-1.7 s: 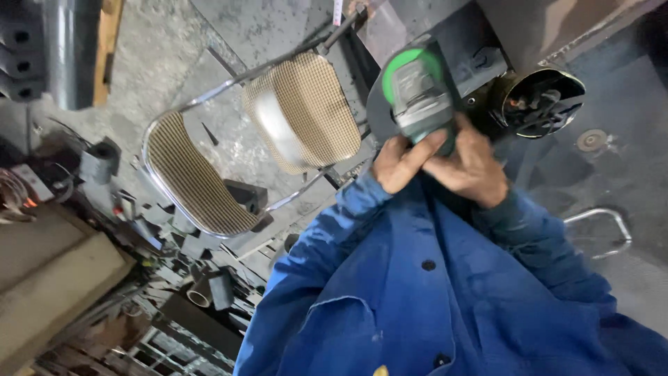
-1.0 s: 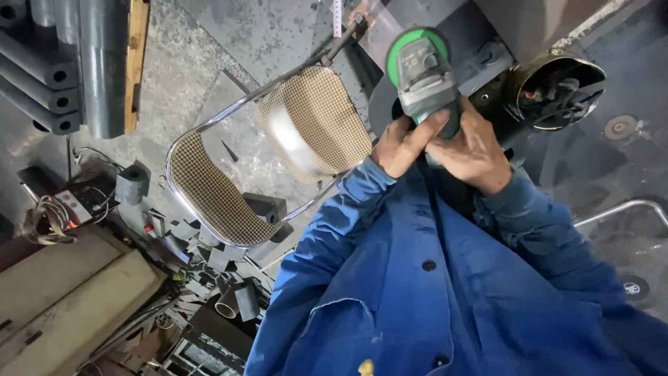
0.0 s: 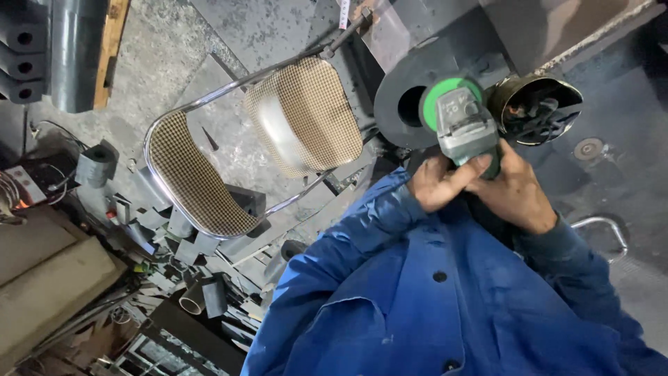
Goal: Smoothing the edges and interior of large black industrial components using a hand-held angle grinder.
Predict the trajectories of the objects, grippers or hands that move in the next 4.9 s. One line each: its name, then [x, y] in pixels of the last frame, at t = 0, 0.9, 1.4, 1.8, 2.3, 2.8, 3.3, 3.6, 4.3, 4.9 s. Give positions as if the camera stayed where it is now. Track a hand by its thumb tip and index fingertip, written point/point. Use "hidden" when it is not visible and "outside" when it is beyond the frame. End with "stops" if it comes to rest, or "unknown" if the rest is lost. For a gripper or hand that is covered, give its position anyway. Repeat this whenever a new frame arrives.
angle grinder with green disc: [468, 136] [457, 118] [454, 95] [446, 100] [455, 89] [449, 93] [432, 101] [443, 71] [435, 69] [410, 89]
left hand: [484, 157]/[482, 138] [468, 137]/[473, 125] [461, 122]/[462, 102] [459, 126]/[464, 109] [467, 116]/[465, 112] [457, 119]/[468, 109] [445, 119]/[460, 107] [455, 99]/[460, 95] [443, 94]/[456, 76] [423, 110]/[435, 97]
right hand: [466, 170]/[478, 143] [455, 155]/[465, 115] [466, 138]/[453, 115] [453, 149]/[451, 117] [444, 139]/[456, 108] [447, 128]/[460, 93] [441, 135]/[453, 93] [448, 110]/[469, 84] [438, 116]/[449, 85] [432, 116]/[442, 83]

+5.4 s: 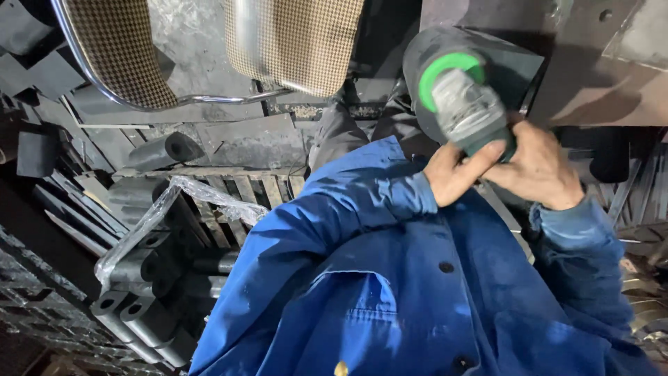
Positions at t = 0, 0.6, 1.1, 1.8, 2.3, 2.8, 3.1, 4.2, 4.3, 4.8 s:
angle grinder with green disc: [474, 123] [519, 92] [487, 121] [500, 163] [511, 176] [510, 161] [510, 136] [530, 148] [535, 131] [546, 138]
left hand: [500, 143]/[504, 122] [527, 132]/[519, 114] [508, 156]/[509, 136] [509, 192]/[515, 173] [515, 210]/[517, 198] [515, 195]/[511, 174] [525, 171]/[517, 153] [546, 180]/[538, 163] [544, 168]/[533, 156] [555, 179]/[542, 163]
right hand: [483, 160]/[501, 121] [506, 139]/[539, 122] [492, 158]/[525, 140] [483, 194]/[506, 165] [490, 209]/[511, 191] [488, 193]/[526, 172] [486, 173]/[505, 145] [504, 183]/[524, 158] [505, 169]/[525, 145] [516, 170]/[538, 148]

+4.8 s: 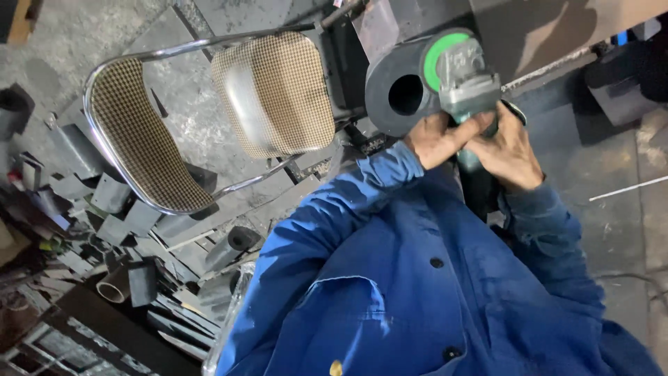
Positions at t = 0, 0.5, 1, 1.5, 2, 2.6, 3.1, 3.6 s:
angle grinder with green disc: [470, 94] [556, 223] [549, 265] [519, 180] [475, 149] [481, 135] [477, 158] [486, 170]
left hand: [488, 124]/[485, 116] [486, 197]/[486, 166] [449, 184]/[474, 150] [444, 188]/[437, 187] [485, 170]/[484, 152] [484, 154]/[486, 149] [485, 178]/[489, 159] [494, 195]/[495, 176]
right hand: [460, 131]/[471, 106] [524, 248]/[536, 234] [524, 284]/[523, 270] [499, 209]/[514, 180] [474, 181]/[484, 156] [478, 176]/[491, 149] [474, 199]/[470, 182] [487, 201]/[497, 174]

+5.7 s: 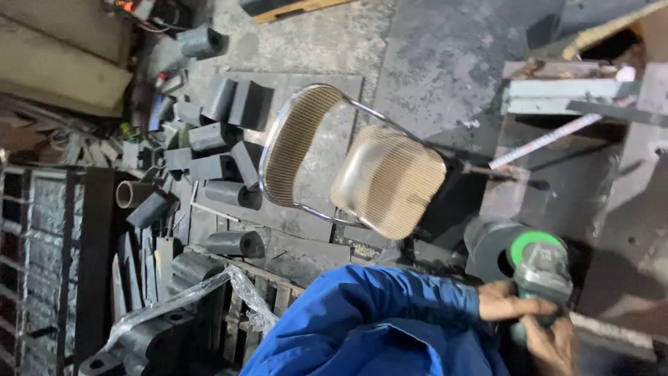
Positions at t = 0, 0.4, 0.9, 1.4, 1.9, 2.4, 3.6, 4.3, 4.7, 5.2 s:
angle grinder with green disc: [543, 286] [542, 263] [548, 260] [558, 261] [558, 257] [541, 249] [528, 249] [561, 275] [558, 285] [544, 290]
left hand: [552, 309]/[554, 294] [551, 288]/[554, 277] [554, 286]/[550, 276] [559, 287]/[557, 276] [557, 282]/[556, 272] [546, 274]/[546, 269] [538, 272]/[540, 259] [562, 300]/[558, 290] [558, 309]/[554, 301] [547, 312]/[539, 296]

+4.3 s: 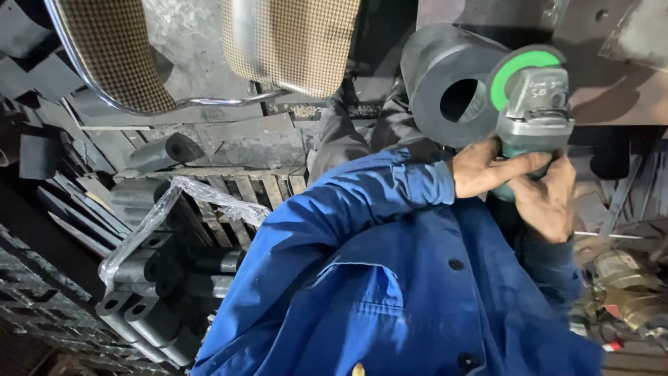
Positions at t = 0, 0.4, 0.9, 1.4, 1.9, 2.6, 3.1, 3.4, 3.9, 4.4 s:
angle grinder with green disc: [534, 125] [529, 139] [509, 144] [502, 149] [499, 134] [496, 141] [506, 144] [508, 146] [518, 136] [517, 144]
left hand: [533, 160]/[526, 142] [527, 174]/[520, 157] [513, 178]/[503, 153] [508, 180]/[502, 164] [502, 170]/[502, 158] [496, 176]/[498, 156] [508, 177]/[508, 160] [508, 181]/[510, 168] [520, 173]/[507, 158] [527, 176]/[516, 156]
right hand: [503, 164]/[512, 145] [494, 172]/[514, 152] [486, 190]/[487, 178] [474, 190]/[472, 180] [468, 178]/[484, 168] [468, 181]/[503, 162] [472, 182]/[491, 163] [484, 182]/[504, 161] [482, 182]/[507, 167] [486, 179]/[506, 167]

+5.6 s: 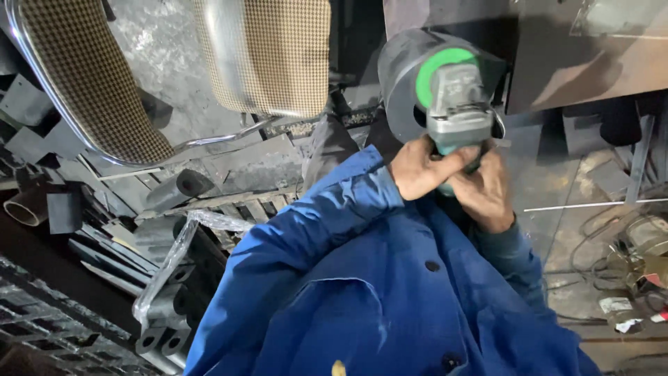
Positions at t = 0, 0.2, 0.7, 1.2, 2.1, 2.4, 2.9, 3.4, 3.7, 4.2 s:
angle grinder with green disc: [459, 122] [495, 127] [476, 136] [469, 136] [503, 184] [525, 207] [538, 134] [495, 70] [527, 72] [515, 70]
large black rounded component with bore: [434, 84] [434, 84] [434, 84] [434, 84] [480, 87] [459, 73] [481, 55] [479, 33] stops
left hand: [472, 151]/[471, 138] [493, 160]/[482, 138] [480, 168]/[478, 149] [478, 166]/[475, 150] [440, 56]/[455, 0] [418, 50]/[412, 11] [422, 75]/[402, 53] [420, 76]/[408, 49] [424, 77]/[412, 50] [425, 79]/[414, 51]
right hand: [448, 161]/[455, 147] [479, 155]/[471, 147] [457, 168]/[473, 155] [453, 171]/[474, 154] [470, 210]/[484, 200] [492, 225]/[503, 212] [501, 161]/[518, 146] [467, 109]/[488, 87] [495, 105]/[514, 83] [490, 105]/[508, 82]

